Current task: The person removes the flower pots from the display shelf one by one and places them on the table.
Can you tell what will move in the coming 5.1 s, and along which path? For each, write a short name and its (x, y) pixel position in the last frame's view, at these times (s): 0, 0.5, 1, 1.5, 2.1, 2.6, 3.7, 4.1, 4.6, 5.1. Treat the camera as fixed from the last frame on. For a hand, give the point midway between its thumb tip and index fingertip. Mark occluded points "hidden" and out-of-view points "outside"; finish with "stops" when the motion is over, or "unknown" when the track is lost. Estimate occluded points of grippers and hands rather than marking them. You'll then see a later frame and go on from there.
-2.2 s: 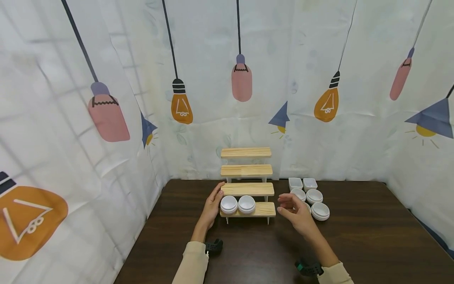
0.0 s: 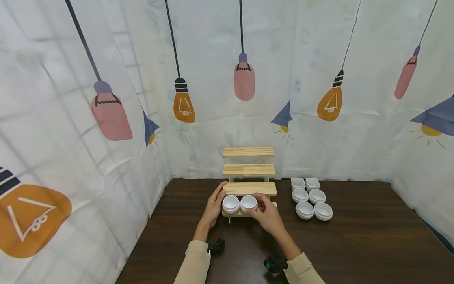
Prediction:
round white flower pot: (249, 204) (250, 205) (254, 202) (259, 199) (264, 197) (266, 197) (268, 203) (272, 208) (281, 213) (289, 218)
right hand: (242, 204) (244, 205) (249, 202) (254, 199) (259, 198) (261, 197) (262, 205) (267, 209) (276, 214) (284, 219)

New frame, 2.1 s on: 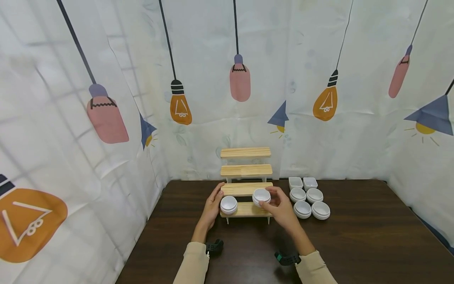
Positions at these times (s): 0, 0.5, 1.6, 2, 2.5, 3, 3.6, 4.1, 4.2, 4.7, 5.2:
round white flower pot: (261, 197) (263, 197) (265, 203) (270, 208) (279, 213) (287, 217) (294, 222) (298, 224) (300, 224) (303, 225) (305, 226)
right hand: (256, 198) (258, 198) (260, 205) (264, 209) (274, 214) (282, 218) (289, 223) (294, 225) (295, 225) (298, 225) (300, 226)

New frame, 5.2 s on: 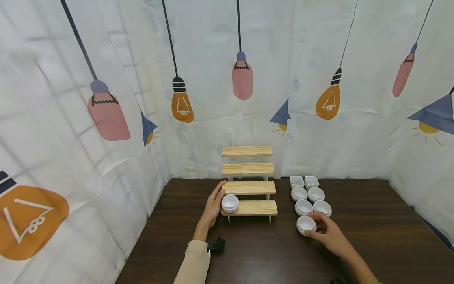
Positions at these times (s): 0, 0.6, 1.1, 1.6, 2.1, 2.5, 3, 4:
right hand: (301, 225) (306, 226) (306, 226) (306, 226) (307, 226) (306, 226) (308, 220) (262, 211)

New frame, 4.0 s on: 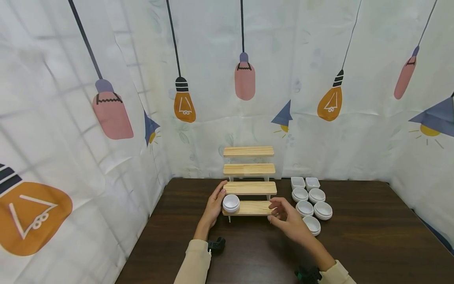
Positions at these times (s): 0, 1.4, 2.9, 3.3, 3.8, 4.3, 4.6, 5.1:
round white flower pot: (231, 204) (231, 204) (231, 203) (232, 203) (235, 201) (239, 200) (246, 200) (254, 201)
right hand: (263, 211) (230, 204) (223, 205) (225, 204) (228, 201) (233, 201) (240, 201) (248, 203)

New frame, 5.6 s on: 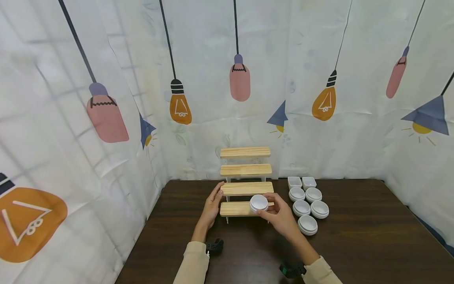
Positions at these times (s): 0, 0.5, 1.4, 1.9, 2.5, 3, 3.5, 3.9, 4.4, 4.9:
round white flower pot: (259, 204) (264, 206) (273, 208) (279, 208) (290, 209) (298, 209) (306, 210) (312, 212) (320, 214) (326, 215)
right hand: (253, 206) (258, 209) (268, 211) (274, 210) (286, 211) (294, 212) (302, 213) (309, 214) (317, 216) (324, 217)

